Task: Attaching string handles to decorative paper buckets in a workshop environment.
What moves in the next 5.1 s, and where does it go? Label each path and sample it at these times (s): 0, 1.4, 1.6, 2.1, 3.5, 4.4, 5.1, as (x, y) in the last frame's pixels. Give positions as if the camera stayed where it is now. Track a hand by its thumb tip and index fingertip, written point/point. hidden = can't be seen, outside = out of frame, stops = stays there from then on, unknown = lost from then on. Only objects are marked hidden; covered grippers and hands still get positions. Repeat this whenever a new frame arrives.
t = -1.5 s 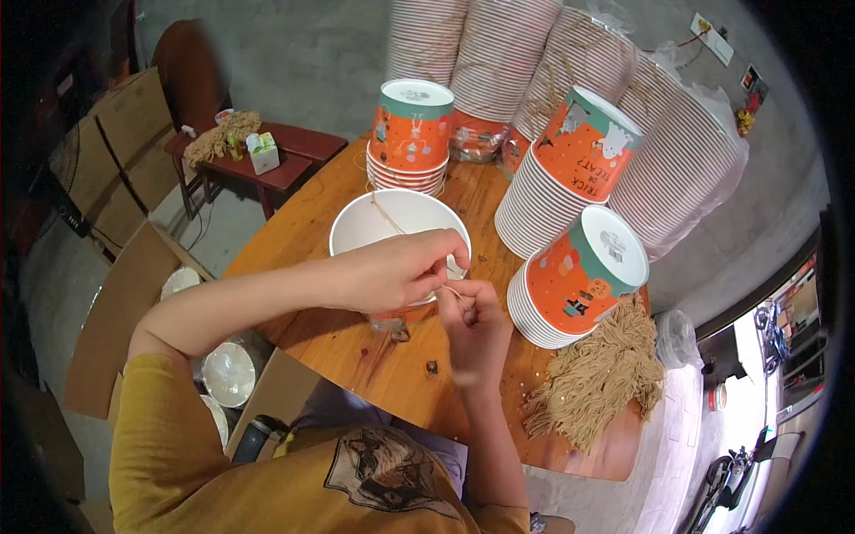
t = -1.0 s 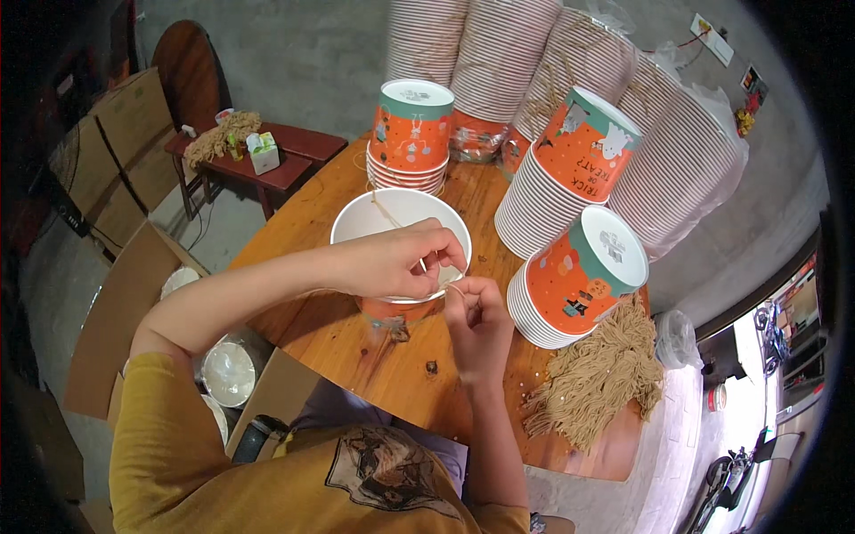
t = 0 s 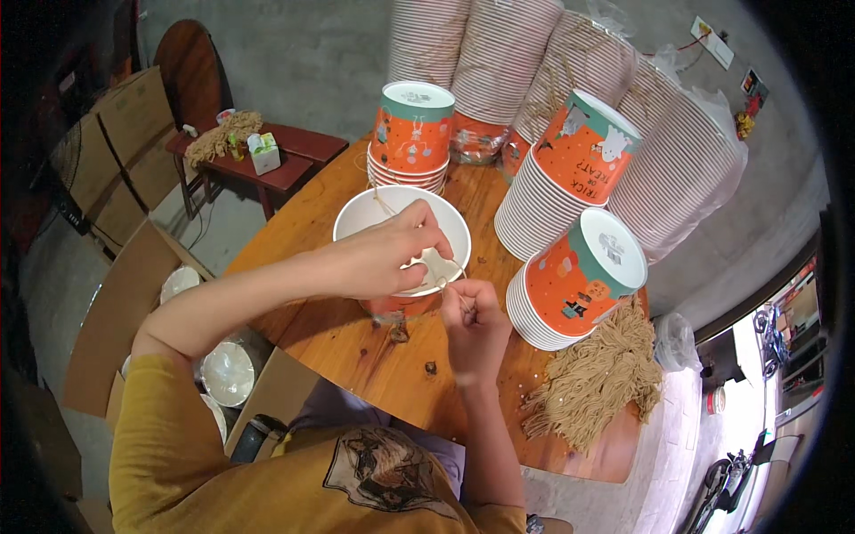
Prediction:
orange Halloween paper bucket: (398, 227) (397, 226) (399, 227) (400, 227) (403, 231) (399, 232) (416, 238)
tan twine string: (441, 271) (403, 223) (403, 222) (405, 224) (445, 259) (458, 275) (448, 274)
left hand: (428, 274)/(438, 263) (433, 276)/(437, 264) (436, 276)/(446, 258) (437, 277)/(448, 264) (425, 283)/(422, 281) (430, 284)/(433, 273) (435, 295)/(433, 288)
right hand: (445, 293)/(452, 292) (449, 285)/(454, 291) (449, 286)/(458, 287) (447, 288)/(454, 281) (431, 301)/(444, 283) (447, 315)/(458, 302) (449, 312)/(453, 303)

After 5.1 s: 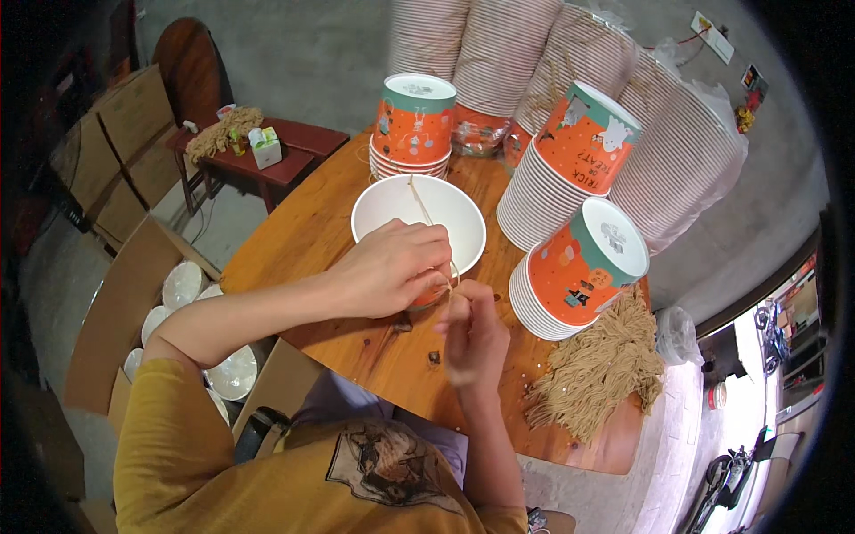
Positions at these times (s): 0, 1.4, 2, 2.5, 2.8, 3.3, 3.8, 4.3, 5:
orange Halloween paper bucket: (419, 224) (422, 242) (324, 110) (414, 101) (413, 111) stops
orange Halloween paper bucket: (586, 262) (586, 262) (586, 262) (586, 262) (586, 262) (583, 253) (616, 168) (442, 248) (444, 250)
tan twine string: (450, 262) (428, 246) hidden hidden hidden hidden hidden hidden hidden
left hand: (438, 282)/(436, 275) (379, 284)/(375, 272) (268, 181)/(270, 146) (310, 230)/(315, 211) (360, 258)/(368, 242) (509, 319)/(532, 288) (543, 195)/(556, 167) (417, 298)/(441, 282) (464, 366)/(477, 352)
right hand: (451, 300)/(455, 291) (449, 233)/(454, 233) (403, 137)/(405, 151) (444, 142)/(433, 149) (476, 202)/(492, 182) (616, 233)/(630, 221) (680, 249)/(697, 245) (590, 340)/(592, 336) (499, 361)/(499, 347)

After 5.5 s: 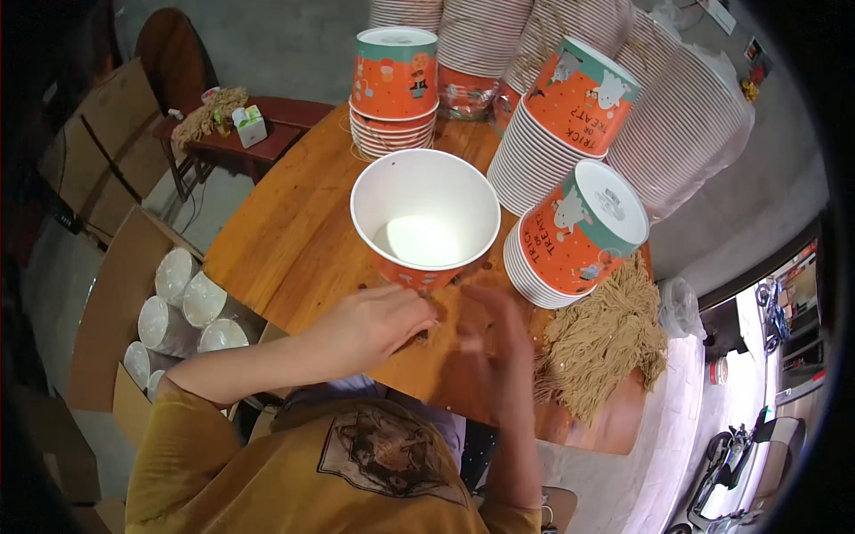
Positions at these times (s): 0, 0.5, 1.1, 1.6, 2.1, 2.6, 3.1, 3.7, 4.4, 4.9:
orange Halloween paper bucket: (425, 218) (425, 218) (429, 211) (429, 209) (427, 212) (430, 209) (406, 191) (414, 187) (394, 185) (398, 185)
tan twine string: hidden (451, 307) (467, 261) (510, 383) (510, 381) (479, 224) (444, 213) (456, 238) (450, 232) (481, 311)
left hand: (426, 327)/(423, 319) (441, 314)/(435, 305) (439, 267)/(457, 247) (451, 256)/(458, 237) (464, 247)/(459, 247) (467, 215)/(459, 211) (446, 235)/(457, 219) (465, 218)/(467, 223) (449, 214)/(450, 215) (456, 226)/(454, 239)
right hand: (464, 323)/(475, 298) (457, 309)/(456, 313) (467, 273)/(475, 276) (468, 266)/(472, 270) (468, 263)/(471, 268) (481, 242)/(488, 241) (454, 219)/(444, 227) (471, 255)/(478, 260) (449, 240)/(450, 253) (473, 201)/(472, 211)

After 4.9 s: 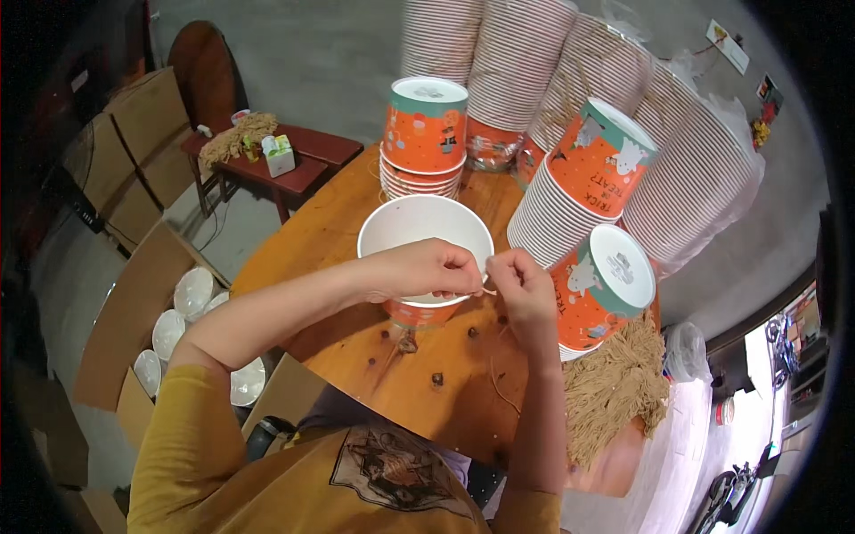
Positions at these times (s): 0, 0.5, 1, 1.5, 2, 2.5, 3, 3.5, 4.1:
tan twine string: (493, 363) (482, 350) (472, 347) (466, 347) (470, 347) (465, 341) (472, 343) (467, 341) (473, 344)
left hand: (476, 286)/(473, 297) (473, 285)/(472, 293) (461, 287)/(472, 274) (457, 289)/(469, 269) (460, 287)/(475, 271) (463, 285)/(480, 259) (461, 284)/(456, 276) stops
right hand: (492, 262)/(491, 271) (485, 283)/(488, 291) (484, 287)/(471, 289) (471, 284)/(474, 282) (482, 283)/(486, 284) (476, 284)/(478, 284) (474, 286)/(479, 288) stops

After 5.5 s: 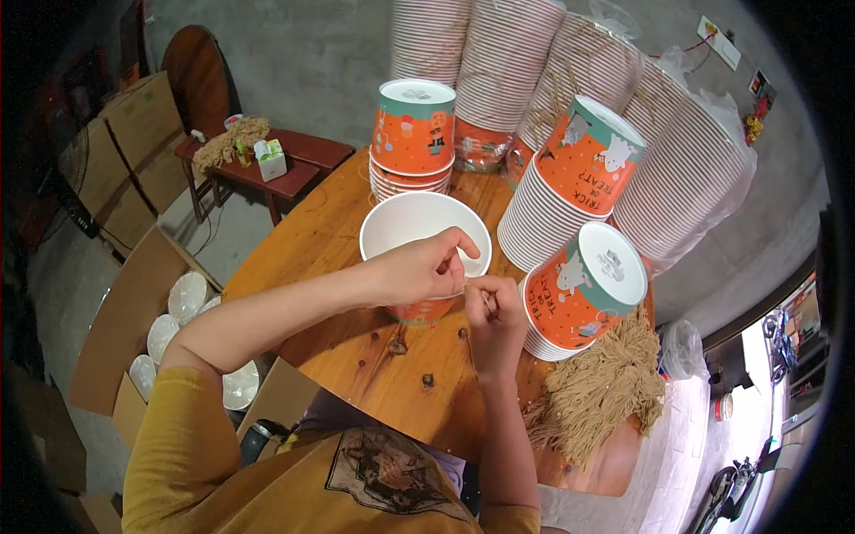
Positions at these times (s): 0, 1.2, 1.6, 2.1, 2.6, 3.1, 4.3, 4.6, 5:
orange Halloween paper bucket: (425, 240) (420, 236) (421, 237) (419, 247) (421, 249) (421, 244) (390, 266) stops
tan twine string: (470, 288) (466, 298) (466, 302) (467, 359) (468, 363) (467, 359) (450, 241) (442, 261) (467, 271)
left hand: (460, 283)/(468, 262) (444, 280)/(441, 281) (442, 279)/(440, 276) (408, 309)/(414, 296) (408, 285)/(397, 286) (406, 296)/(396, 289) (362, 212)/(365, 204) (443, 359)/(446, 298) (399, 375)/(411, 356)
right hand: (468, 291)/(476, 285) (456, 301)/(465, 287) (463, 301)/(469, 297) (476, 295)/(478, 289) (419, 265)/(427, 267) (425, 253)/(438, 259) (524, 249)/(507, 237) (484, 256)/(474, 243) (500, 285)/(494, 275)

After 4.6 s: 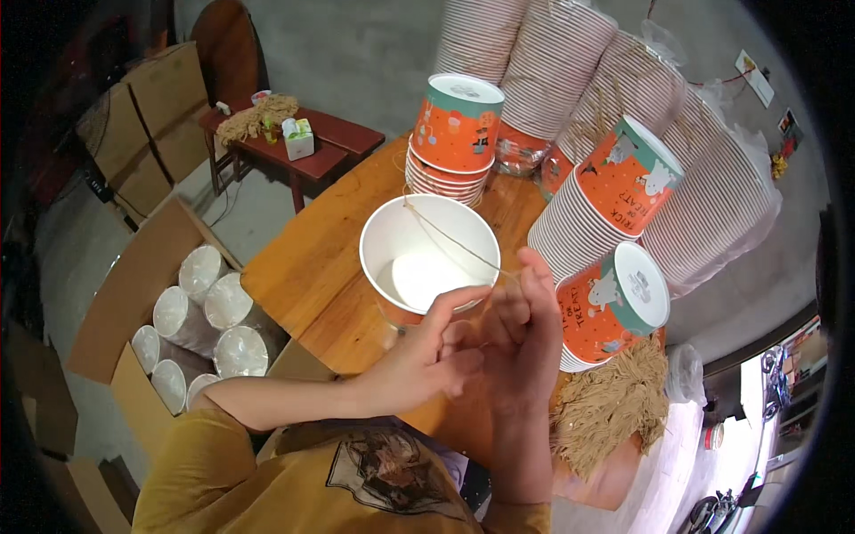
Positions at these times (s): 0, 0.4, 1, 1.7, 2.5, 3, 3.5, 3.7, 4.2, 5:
orange Halloween paper bucket: (429, 260) (429, 260) (429, 260) (432, 258) (433, 255) (433, 247) (438, 244) (439, 242) (434, 241) (428, 239)
tan twine string: (492, 266) (508, 276) (503, 274) (501, 271) (496, 263) (498, 262) (500, 260) (499, 257) (486, 252) (487, 256)
left hand: (482, 364)/(491, 303) (430, 375)/(444, 356) (446, 366)/(447, 353) (444, 316)/(456, 292) (446, 296)/(459, 283) (464, 292)/(458, 285) (462, 294)/(478, 272) (457, 296)/(475, 274) (455, 295)/(451, 290) (456, 291)/(462, 277)
right hand: (536, 266)/(524, 251) (537, 294)/(531, 283) (438, 371)/(447, 343) (464, 334)/(472, 337) (458, 320)/(473, 319) (475, 313)/(486, 307) (473, 295)/(469, 296) (473, 294)/(469, 296) (469, 293)/(472, 293) (485, 301)/(488, 286)

